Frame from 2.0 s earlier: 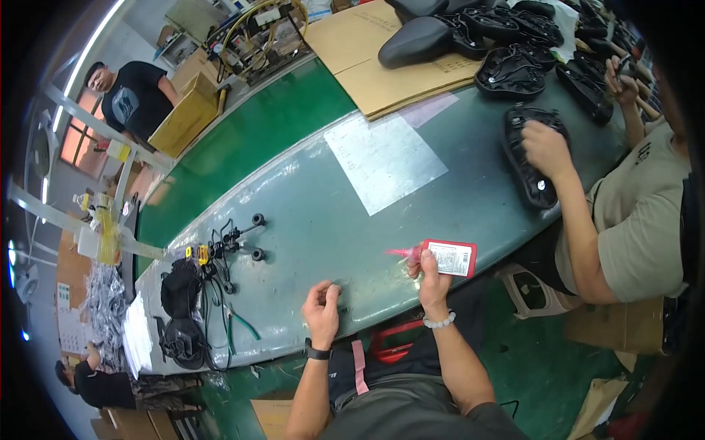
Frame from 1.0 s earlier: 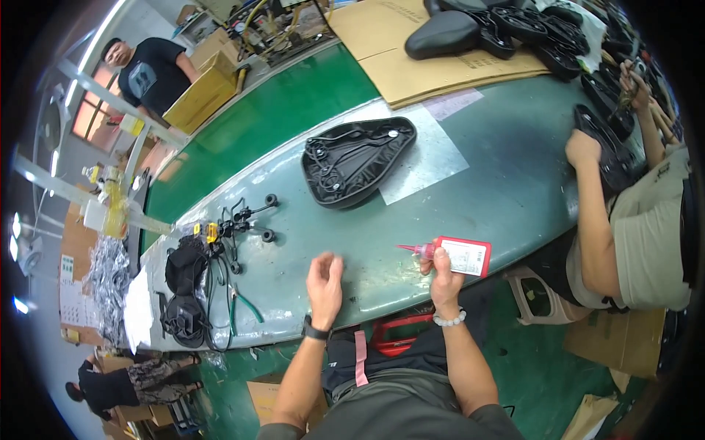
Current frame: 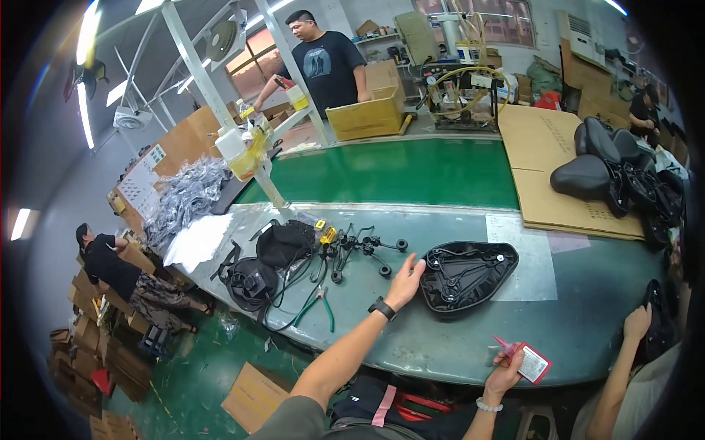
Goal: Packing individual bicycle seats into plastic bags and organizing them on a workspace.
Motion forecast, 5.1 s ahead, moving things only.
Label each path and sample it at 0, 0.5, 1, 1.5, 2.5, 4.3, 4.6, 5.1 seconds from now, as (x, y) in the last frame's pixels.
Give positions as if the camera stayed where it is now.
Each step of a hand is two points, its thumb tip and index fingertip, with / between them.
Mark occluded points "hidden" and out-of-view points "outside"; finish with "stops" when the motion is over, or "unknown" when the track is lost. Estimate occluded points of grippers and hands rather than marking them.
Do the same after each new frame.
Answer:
red glue bottle: (528, 361) (527, 360) (534, 362) (528, 333) (548, 348) (551, 341) (553, 347) (542, 336)
wide black bicycle saddle with springs: (466, 276) (458, 289) (455, 306) (450, 298) (467, 304) stops
left hand: (422, 264)/(413, 255) (410, 296)/(407, 282) (419, 319)/(412, 309) (394, 313)/(388, 307) (408, 315)/(408, 308) (426, 322)/(417, 316) (428, 321)/(419, 314) (405, 325)/(396, 314)
right hand: (523, 352)/(517, 343) (524, 352)/(517, 342) (536, 353)/(528, 342) (541, 332)/(526, 336) (534, 361)/(557, 365) (546, 343)/(561, 340) (548, 345)/(564, 344) (531, 347)/(541, 347)

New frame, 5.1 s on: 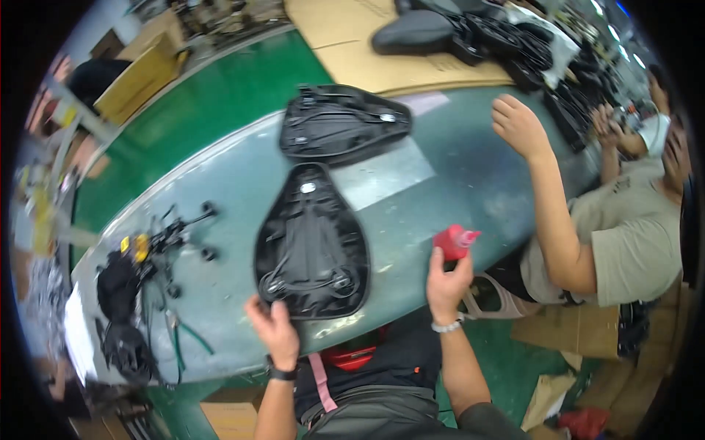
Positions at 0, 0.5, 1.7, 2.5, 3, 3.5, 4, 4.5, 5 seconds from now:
red glue bottle: (453, 242) (464, 256) stops
left hand: (278, 302)/(262, 293) (305, 318)/(299, 325) (312, 317)/(307, 319) (290, 287)/(288, 297) (322, 342)/(304, 323) (354, 401)/(349, 397) outside outside outside
right hand: (441, 250)/(452, 245) (454, 264)/(468, 255) (447, 267)/(458, 259) (435, 374)/(441, 372) (444, 385)/(428, 393) (467, 382)/(465, 386) (422, 415)/(422, 415) (469, 439)/(468, 434) outside

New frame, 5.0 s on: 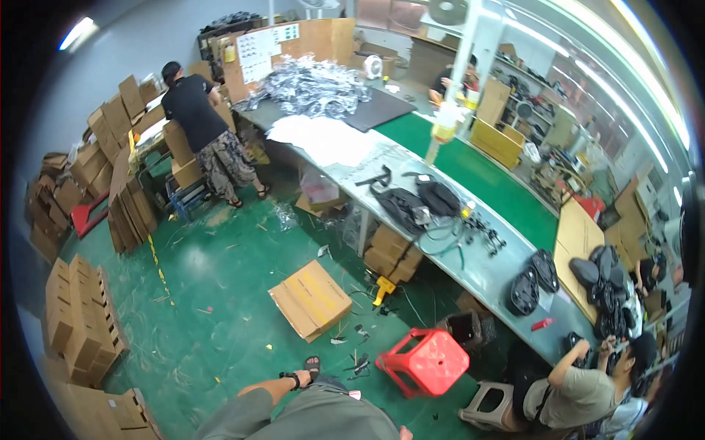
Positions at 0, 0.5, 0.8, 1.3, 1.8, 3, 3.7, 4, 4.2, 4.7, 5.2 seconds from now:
bagged black bicycle seat: hidden hidden hidden hidden hidden (288, 113) (284, 116) (274, 118) (276, 113) (286, 115) (268, 110)
bagged black bicycle seat: hidden hidden hidden hidden hidden (318, 115) (321, 118) (314, 118) (304, 127) (292, 125) (271, 117)
left hand: (312, 380)/(311, 380) (228, 361)/(237, 368) (240, 397)/(238, 400) (173, 318)/(175, 320) (209, 233)/(210, 238) (254, 149)/(251, 151) (279, 121)/(277, 127) (266, 128)/(266, 130) (265, 124)/(267, 125) (280, 122)/(277, 129) (265, 111)/(267, 116)
right hand: (394, 430)/(395, 432) (353, 333)/(356, 339) (288, 298)/(294, 302) (237, 255)/(243, 258) (302, 256)/(307, 258) (312, 123)/(321, 125) (319, 123)/(323, 124) (312, 122)/(316, 123) (301, 131)/(305, 132) (290, 128)/(292, 129) (277, 118)/(278, 119)

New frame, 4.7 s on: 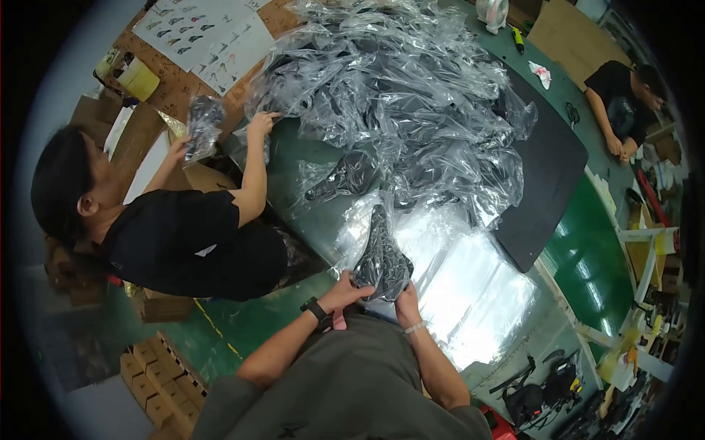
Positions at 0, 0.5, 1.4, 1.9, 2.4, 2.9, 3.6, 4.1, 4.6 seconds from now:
bagged black bicycle seat: (377, 258) (323, 228) (291, 179) (296, 184) (296, 184) hidden hidden hidden hidden
bagged black bicycle seat: (390, 264) (334, 238) (299, 184) (304, 189) (304, 189) hidden hidden hidden hidden
bagged black bicycle seat: (344, 177) (344, 177) (359, 198) (339, 259) (350, 228) (339, 251) (292, 178) (291, 190) (291, 190)
bagged black bicycle seat: hidden hidden (406, 184) (419, 183) (400, 218) (349, 254) (300, 186) (299, 196) (299, 196)
bagged black bicycle seat: hidden hidden hidden hidden hidden (397, 187) (397, 187) (396, 199) (356, 218)
bagged black bicycle seat: hidden hidden hidden hidden hidden hidden (435, 179) (434, 204) (417, 213)
left hand: (369, 286)/(359, 274) (314, 220)/(321, 220) (291, 179)/(275, 186) (337, 234)/(348, 241) (358, 211)/(359, 209) (343, 222)/(347, 225) (302, 159)/(282, 152) (402, 180)/(383, 179) (355, 194)/(365, 203)
right hand: (391, 285)/(393, 272) (351, 251)/(352, 235) (363, 221)/(368, 216) (424, 188)/(446, 188) (402, 240)/(423, 228) (356, 273)/(355, 254) (430, 188)/(449, 170) (433, 196)/(449, 191) (422, 210)/(432, 205)

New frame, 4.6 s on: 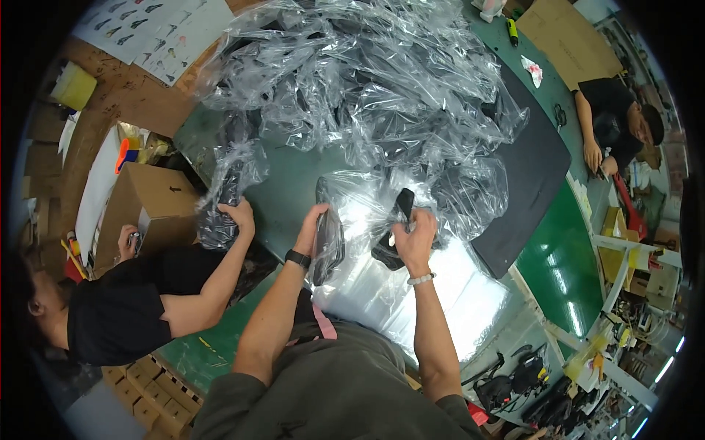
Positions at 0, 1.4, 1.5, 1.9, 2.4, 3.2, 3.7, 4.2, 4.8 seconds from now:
bagged black bicycle seat: (327, 236) (346, 240) (347, 255) (339, 265) (284, 245) (260, 195) (262, 179) stops
bagged black bicycle seat: (395, 231) (362, 238) (362, 248) (349, 274) (311, 245) (273, 212) (274, 199) stops
bagged black bicycle seat: hidden hidden hidden hidden hidden (418, 222) (418, 222) (404, 235) (341, 257)
bagged black bicycle seat: hidden hidden hidden hidden hidden (463, 192) (468, 187) (483, 211) (365, 249)
left hand: (325, 204)/(336, 214) (358, 231)/(357, 212) (362, 247)/(360, 218) (360, 269)/(359, 239) (293, 232)/(285, 208) (265, 162)/(245, 156) (367, 231)/(360, 229) (403, 218)/(402, 218) (356, 248)/(340, 241)
right hand: (400, 225)/(411, 219) (374, 254)/(369, 260) (383, 242)/(378, 247) (416, 237)/(408, 247) (328, 254)/(326, 228) (321, 227)/(326, 216) (459, 199)/(466, 214) (468, 220)/(486, 223) (361, 267)/(373, 254)

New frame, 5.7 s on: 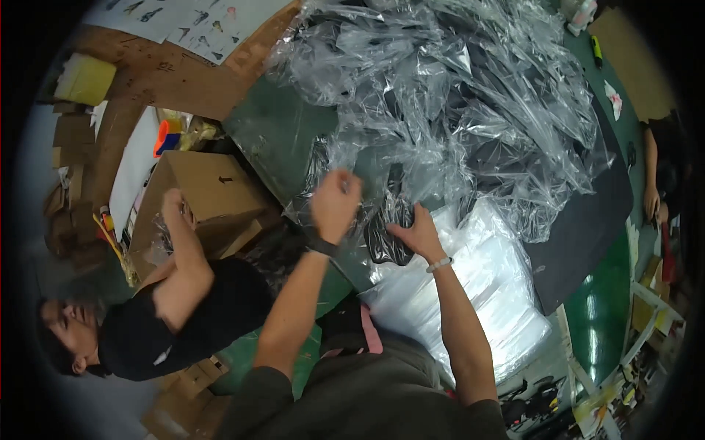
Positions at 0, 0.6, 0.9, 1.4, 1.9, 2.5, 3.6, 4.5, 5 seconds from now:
bagged black bicycle seat: (319, 181) (310, 198) (321, 203) hidden hidden hidden hidden hidden hidden
bagged black bicycle seat: (331, 196) (324, 210) (332, 213) hidden hidden hidden hidden hidden hidden
bagged black bicycle seat: (382, 223) (361, 225) (349, 223) (318, 192) (323, 196) (323, 196) (323, 196) (301, 176) (249, 124)
bagged black bicycle seat: (395, 225) (373, 226) (360, 224) (329, 199) (338, 202) (338, 202) (338, 202) (310, 176) (256, 124)
bagged black bicycle seat: hidden hidden hidden hidden (450, 181) (369, 266) (432, 262) (322, 224) (248, 176)
bagged black bicycle seat: hidden hidden hidden hidden (493, 174) (452, 249) (443, 263) (333, 224) (257, 175)
left hand: (352, 182)/(335, 173) (324, 185)/(295, 172) (309, 234)/(298, 231) (263, 235)/(272, 227) (455, 197)/(436, 185) (354, 280)/(349, 261) (430, 260)/(412, 242) (301, 162)/(276, 150) (262, 112)/(252, 93)
right hand: (381, 222)/(401, 203) (369, 223)/(386, 207) (360, 216)/(376, 199) (339, 189)/(358, 170) (497, 175)/(497, 176) (436, 282)/(464, 257) (437, 266)/(437, 253) (324, 216)/(336, 205) (253, 163)/(279, 157)

